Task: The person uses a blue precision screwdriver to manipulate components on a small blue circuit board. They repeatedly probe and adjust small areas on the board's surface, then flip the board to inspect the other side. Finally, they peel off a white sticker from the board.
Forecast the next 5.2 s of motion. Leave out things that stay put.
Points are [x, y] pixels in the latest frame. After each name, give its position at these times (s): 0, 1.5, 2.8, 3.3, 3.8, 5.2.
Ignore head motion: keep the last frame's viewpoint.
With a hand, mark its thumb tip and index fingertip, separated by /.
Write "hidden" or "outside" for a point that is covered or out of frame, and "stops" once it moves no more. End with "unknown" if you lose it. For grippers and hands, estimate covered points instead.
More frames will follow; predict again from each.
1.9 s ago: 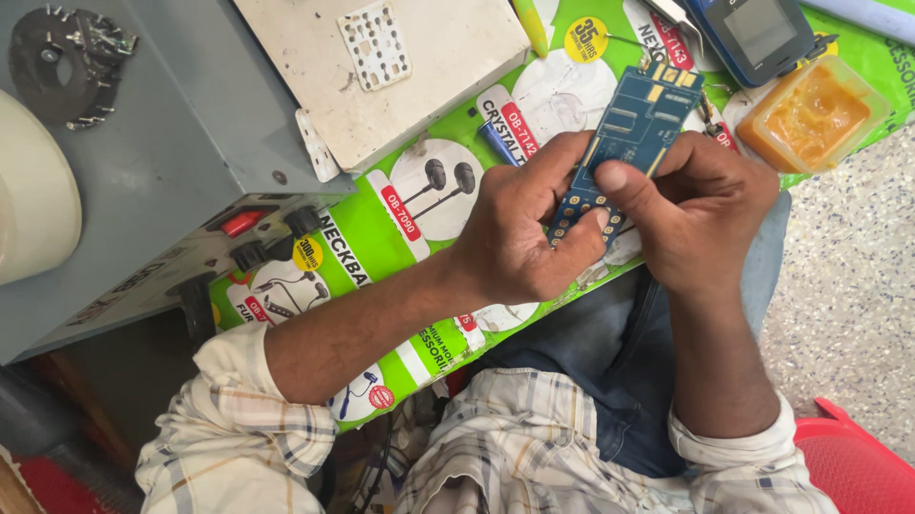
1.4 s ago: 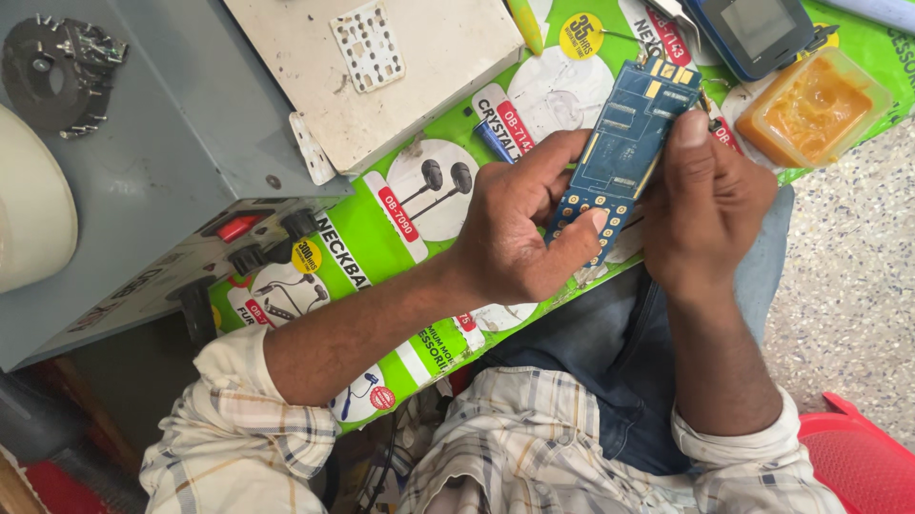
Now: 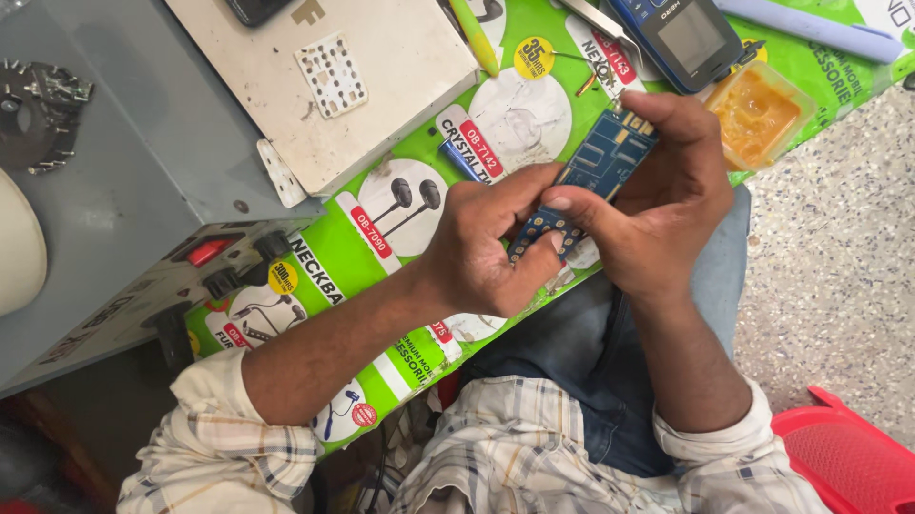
blue circuit board: [586, 183] [583, 178] [580, 183] [580, 180] [580, 175] [591, 211]
left hand: [547, 234]/[568, 176] [545, 225]/[574, 175] [540, 232]/[564, 202] [539, 232]/[567, 197] [536, 225]/[572, 198] [552, 252]/[574, 224]
right hand: [555, 191]/[637, 109] [597, 223]/[645, 82] [555, 247]/[637, 87] [558, 245]/[636, 84] [552, 238]/[630, 74] [662, 171]/[629, 160]

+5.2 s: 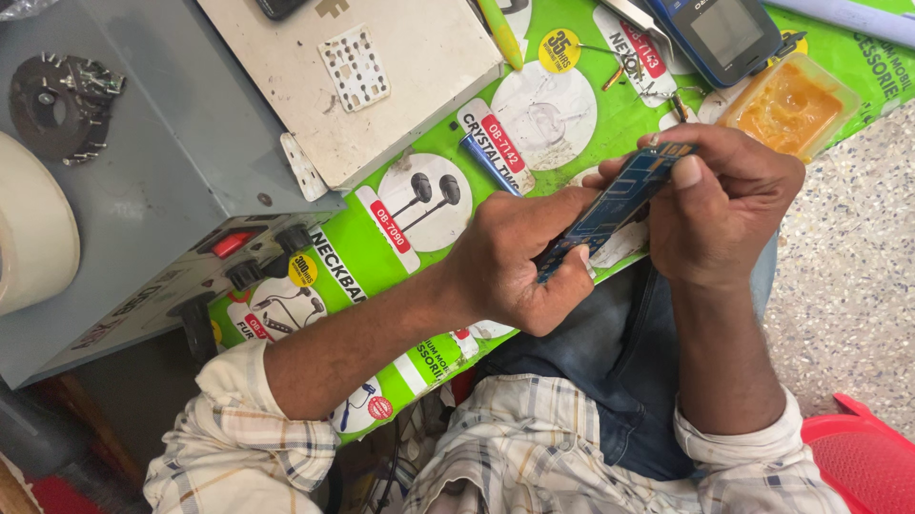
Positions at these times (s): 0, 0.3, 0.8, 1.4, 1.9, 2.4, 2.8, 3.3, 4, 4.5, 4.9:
blue circuit board: [612, 206] [609, 206] [607, 198] [611, 208] [606, 176] [606, 176] [576, 169] [576, 193] [567, 124] [577, 152] [582, 158]
small white metal shield cover: hidden hidden hidden hidden hidden [605, 123] [594, 122] [597, 145] [594, 104] hidden hidden
larger metal shield cover with white barcode sticker: hidden hidden hidden hidden hidden [608, 180] [578, 180] [577, 207] [556, 158] hidden hidden
left hand: [570, 248]/[594, 218] [573, 247]/[605, 199] [570, 239]/[604, 190] [573, 249]/[598, 214] [578, 224]/[600, 202] [571, 151]/[601, 127] [565, 139]/[591, 135] [550, 137]/[584, 108] [558, 179]/[587, 51] [559, 207]/[609, 34] [566, 208]/[624, 28]
right hand: [690, 163]/[655, 152] [688, 148]/[654, 143] [681, 162]/[657, 139] [667, 163]/[656, 154] [692, 129]/[659, 95] [608, 167]/[640, 122] [606, 151]/[621, 122] [615, 162]/[615, 157] [591, 151]/[612, 116] [588, 158]/[602, 122] [594, 152]/[643, 118]

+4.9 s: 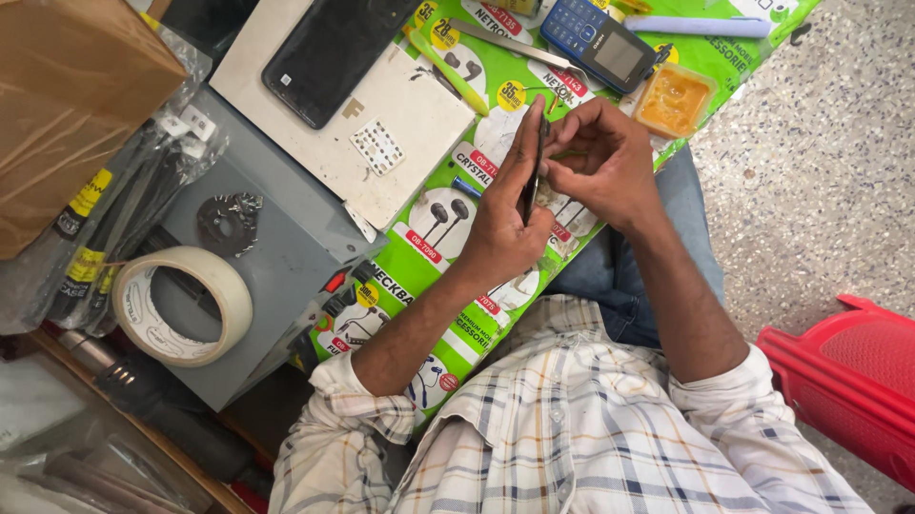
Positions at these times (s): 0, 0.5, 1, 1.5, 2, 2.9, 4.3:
blue circuit board: [536, 171] [537, 169] [538, 169] [537, 172] [541, 168] [545, 159] [497, 175]
left hand: [536, 204]/[530, 102] [533, 212]/[529, 107] [536, 203]/[531, 104] [532, 207]/[530, 107] [528, 215]/[532, 112] [532, 211]/[533, 113] [499, 210]/[540, 140]
right hand: [545, 164]/[568, 137] [542, 160]/[591, 132] [557, 150]/[594, 133] [543, 171]/[587, 127] [543, 170]/[598, 123] [543, 163]/[603, 129] [613, 138]/[626, 113]

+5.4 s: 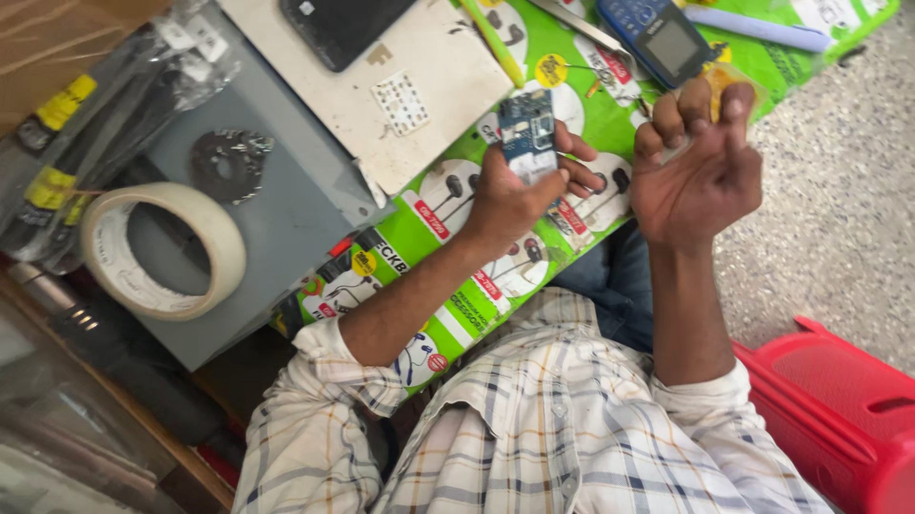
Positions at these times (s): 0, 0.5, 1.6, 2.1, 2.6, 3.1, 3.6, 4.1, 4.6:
small white metal shield cover: hidden hidden [739, 215] [774, 170] [576, 121] [559, 127] [561, 127] [555, 131] [548, 132]
left hand: [562, 173]/[566, 144] [560, 168]/[568, 144] [490, 116]/[567, 115] [467, 118]/[546, 89] [471, 118]/[534, 79] [489, 118]/[540, 81] [493, 120]/[546, 82] [548, 142]/[559, 93] [538, 134]/[559, 90]
right hand: [735, 138]/[727, 130] [823, 151]/[780, 161] [716, 205]/[741, 192] [772, 174]/[787, 175] [575, 138]/[598, 102] [557, 147]/[576, 121] [556, 150]/[578, 127] [554, 149]/[578, 133] [566, 142]/[588, 129]

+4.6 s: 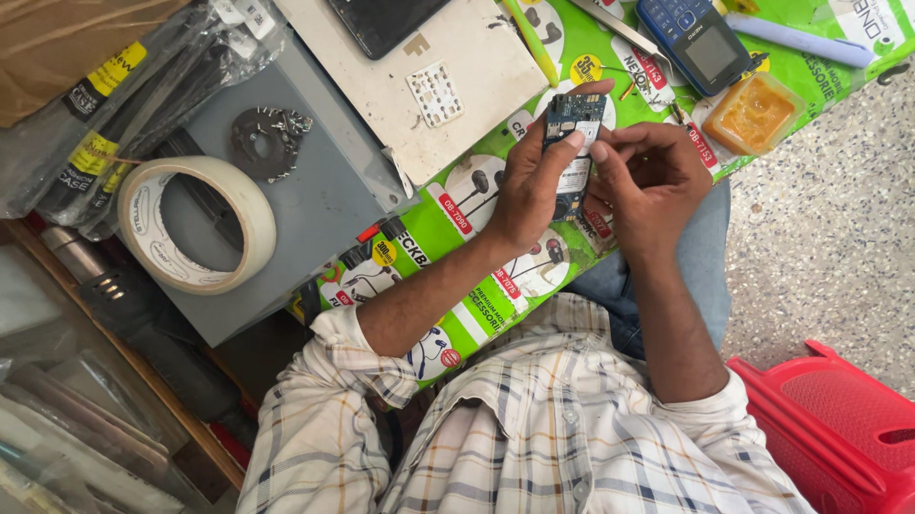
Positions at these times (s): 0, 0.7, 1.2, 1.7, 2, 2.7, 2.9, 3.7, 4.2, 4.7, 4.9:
blue circuit board: [572, 157] [572, 155] [572, 155] [581, 159] [597, 168] [624, 115] [580, 138] [553, 154] [575, 159] [586, 149] [589, 150]
small white metal shield cover: [586, 136] [587, 135] [587, 133] [597, 141] [612, 156] [649, 136] [602, 159] [545, 193] hidden hidden hidden
larger metal shield cover with white barcode sticker: [573, 176] [571, 175] [572, 180] [583, 183] [592, 163] [616, 112] [577, 134] [554, 150] hidden hidden hidden
left hand: [578, 138]/[603, 95] [572, 144]/[601, 90] [581, 148]/[603, 91] [590, 151]/[610, 112] [606, 168]/[626, 129] [548, 150]/[583, 103] [560, 152]/[582, 100] [514, 104]/[593, 128] [558, 136]/[607, 106] [583, 147]/[603, 135] [599, 166]/[608, 126]
right hand: [601, 147]/[625, 136] [594, 150]/[603, 125] [587, 155]/[598, 131] [601, 157]/[602, 143] [621, 167]/[629, 171] [660, 146]/[663, 125] [609, 170]/[607, 155] [558, 181]/[594, 141] [562, 183]/[592, 141] [577, 184]/[601, 146] [586, 184]/[614, 177]

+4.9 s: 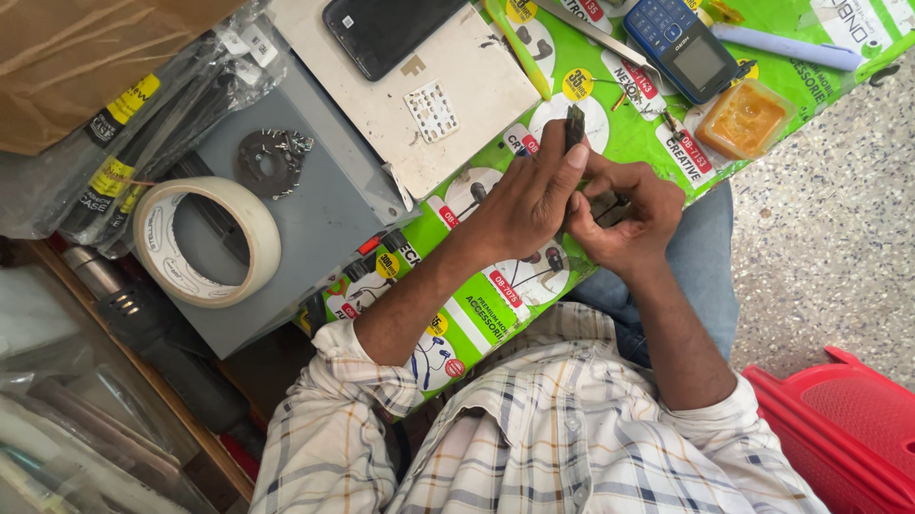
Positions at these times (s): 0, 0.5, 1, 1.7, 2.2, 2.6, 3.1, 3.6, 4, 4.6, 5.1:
blue circuit board: [572, 160] [559, 165] [563, 169] [589, 171] [584, 175] [561, 172] [554, 168] [556, 166] [547, 158] [546, 159] [570, 197]
small white metal shield cover: hidden hidden hidden hidden hidden [555, 207] [540, 203] [538, 199] [530, 193] [531, 195] [540, 225]
larger metal shield cover with white barcode sticker: hidden hidden hidden hidden hidden [594, 161] [602, 155] [630, 148] [668, 122] [631, 140] hidden
left hand: [579, 175]/[589, 137] [552, 129]/[575, 140] [573, 140]/[573, 139] [605, 162]/[608, 133] [605, 156]/[588, 151] [557, 129]/[605, 142] [530, 122]/[590, 125] [527, 108]/[607, 118] [505, 101]/[600, 103] [505, 103]/[586, 91] [560, 144]/[615, 140]
right hand: [572, 193]/[599, 185] [567, 193]/[572, 175] [576, 188]/[580, 177] [587, 202]/[634, 150] [592, 195]/[630, 156] [616, 177]/[618, 148] [596, 179]/[625, 136] [644, 168]/[677, 125] [685, 140]/[722, 90] [650, 148]/[661, 120] [623, 156]/[636, 128]

